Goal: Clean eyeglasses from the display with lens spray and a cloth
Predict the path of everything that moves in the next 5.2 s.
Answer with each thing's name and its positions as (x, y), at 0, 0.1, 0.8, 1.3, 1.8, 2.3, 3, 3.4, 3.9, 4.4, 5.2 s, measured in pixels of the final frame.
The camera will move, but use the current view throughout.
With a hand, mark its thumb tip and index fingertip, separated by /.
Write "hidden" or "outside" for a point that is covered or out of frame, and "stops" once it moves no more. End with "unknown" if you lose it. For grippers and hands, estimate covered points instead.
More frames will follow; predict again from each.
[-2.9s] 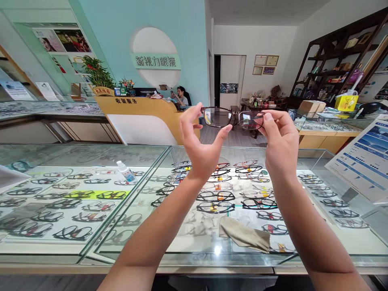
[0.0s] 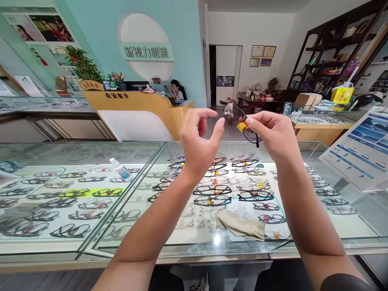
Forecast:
dark-framed eyeglasses with yellow tag: (241, 123) (237, 119) (250, 152) (255, 161) (256, 161) (249, 159) stops
thin-framed eyeglasses with red tag: (244, 162) (244, 162) (244, 162) hidden hidden hidden (218, 163) (221, 163) stops
left hand: (233, 124)/(221, 116) (235, 124)/(230, 128) (249, 151)/(245, 153) (252, 175)/(251, 175) (251, 174)/(250, 173) (249, 167)/(248, 168) (218, 162)/(215, 165) (220, 164)/(218, 167) (223, 167)/(220, 169) stops
right hand: (244, 120)/(242, 125) (241, 120)/(240, 124) (281, 142)/(278, 148) (278, 145)/(276, 149) (277, 145)/(274, 150) (277, 145)/(274, 150) (250, 156)/(251, 161) (225, 167)/(227, 170) (225, 171)/(227, 171) stops

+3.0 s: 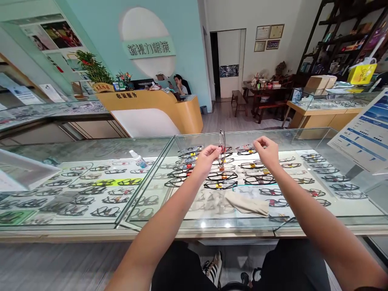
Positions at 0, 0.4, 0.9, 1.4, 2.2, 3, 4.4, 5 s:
right hand: (253, 143)/(254, 148) (229, 153)/(231, 156) (229, 157)/(231, 158) (230, 158)/(231, 158) (230, 158)/(231, 158) (228, 160)/(229, 162) (230, 153)/(235, 156) (235, 148)/(237, 157)

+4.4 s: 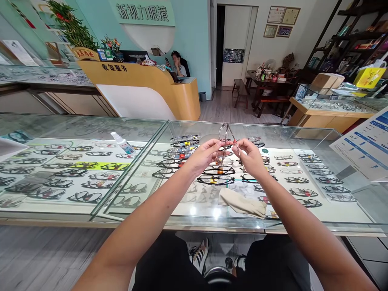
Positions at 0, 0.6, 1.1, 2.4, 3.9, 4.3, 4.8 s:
thin-framed eyeglasses with red tag: (226, 144) (227, 145) (230, 148) (231, 157) (232, 148) (231, 147) (230, 145)
left hand: (225, 142)/(222, 148) (225, 143)/(221, 149) (226, 147)/(224, 150) (228, 153)/(228, 159) (228, 152)/(225, 154) (229, 151)/(224, 153) (228, 148)/(224, 151)
right hand: (232, 147)/(236, 151) (239, 142)/(239, 152) (229, 152)/(237, 158) (229, 156)/(240, 165) (251, 135)/(251, 154) (242, 151)/(248, 150) (236, 160)/(244, 151)

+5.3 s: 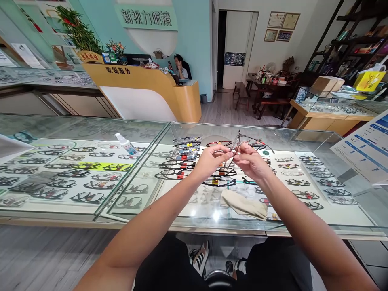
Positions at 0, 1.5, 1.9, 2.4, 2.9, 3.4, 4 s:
thin-framed eyeglasses with red tag: (236, 150) (233, 148) (233, 147) (234, 148) (233, 147) (235, 150) (223, 135)
left hand: (235, 155)/(230, 155) (237, 154)/(229, 155) (237, 155)/(230, 156) (238, 154)/(230, 156) (234, 153)/(228, 153) (237, 158)/(230, 157) (221, 140)/(216, 143)
right hand: (235, 158)/(247, 154) (233, 153)/(250, 157) (233, 153)/(249, 159) (236, 154)/(248, 159) (241, 159)/(251, 155) (234, 151)/(239, 148) (241, 148)/(255, 144)

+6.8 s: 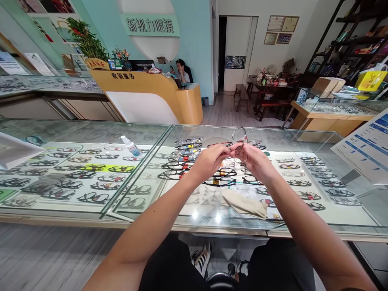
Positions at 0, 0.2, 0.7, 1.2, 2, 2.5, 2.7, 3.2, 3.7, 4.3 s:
thin-framed eyeglasses with red tag: (241, 145) (241, 145) (239, 146) (244, 147) (250, 151) (250, 151) (249, 151) (247, 142) (240, 145) (228, 154)
small white lens spray bottle: (130, 145) (130, 145) (130, 145) (130, 145) (130, 145) (132, 146) (132, 146) (174, 127) (195, 146) (214, 152)
left hand: (230, 155)/(230, 157) (230, 156)/(230, 158) (229, 157)/(228, 159) (229, 153)/(227, 153) (138, 138)/(109, 134) (141, 147)/(122, 141) (140, 147)/(131, 143) (163, 112)/(175, 116) (181, 122)/(198, 151) (219, 141)/(219, 154)
right hand: (243, 144)/(231, 150) (243, 145)/(231, 151) (243, 147)/(231, 154) (249, 139)/(236, 146) (253, 138)/(245, 146) (253, 139)/(246, 148) (253, 138)/(247, 148) (250, 138)/(238, 147) (245, 142)/(233, 151) (230, 155)/(218, 164)

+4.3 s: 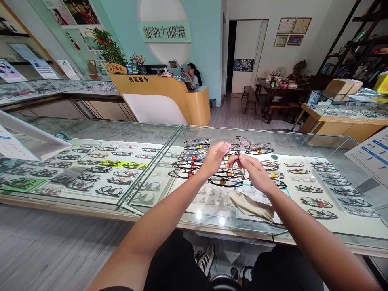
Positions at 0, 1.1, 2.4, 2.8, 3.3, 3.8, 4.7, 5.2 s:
thin-framed eyeglasses with red tag: (237, 155) (251, 146) (260, 141) (260, 140) (262, 140) (253, 142) (248, 144) (244, 146)
small white lens spray bottle: (223, 153) (179, 128) (170, 140) stops
beige cleaning cloth: (252, 206) (252, 206) (252, 206) (260, 209) (232, 152) (236, 160) (238, 162) (238, 167)
left hand: (228, 142)/(227, 154) (184, 130)/(182, 126) (247, 171)/(242, 177) (260, 215)/(254, 210) (236, 144)/(236, 149) (237, 147)/(243, 152) (239, 149)/(246, 156) (244, 156)/(240, 166)
right hand: (239, 156)/(227, 164) (253, 145)/(240, 151) (264, 137)/(250, 142) (263, 137)/(247, 143) (267, 136)/(253, 141) (256, 143)/(241, 145) (250, 148)/(235, 145) (246, 149)/(232, 148)

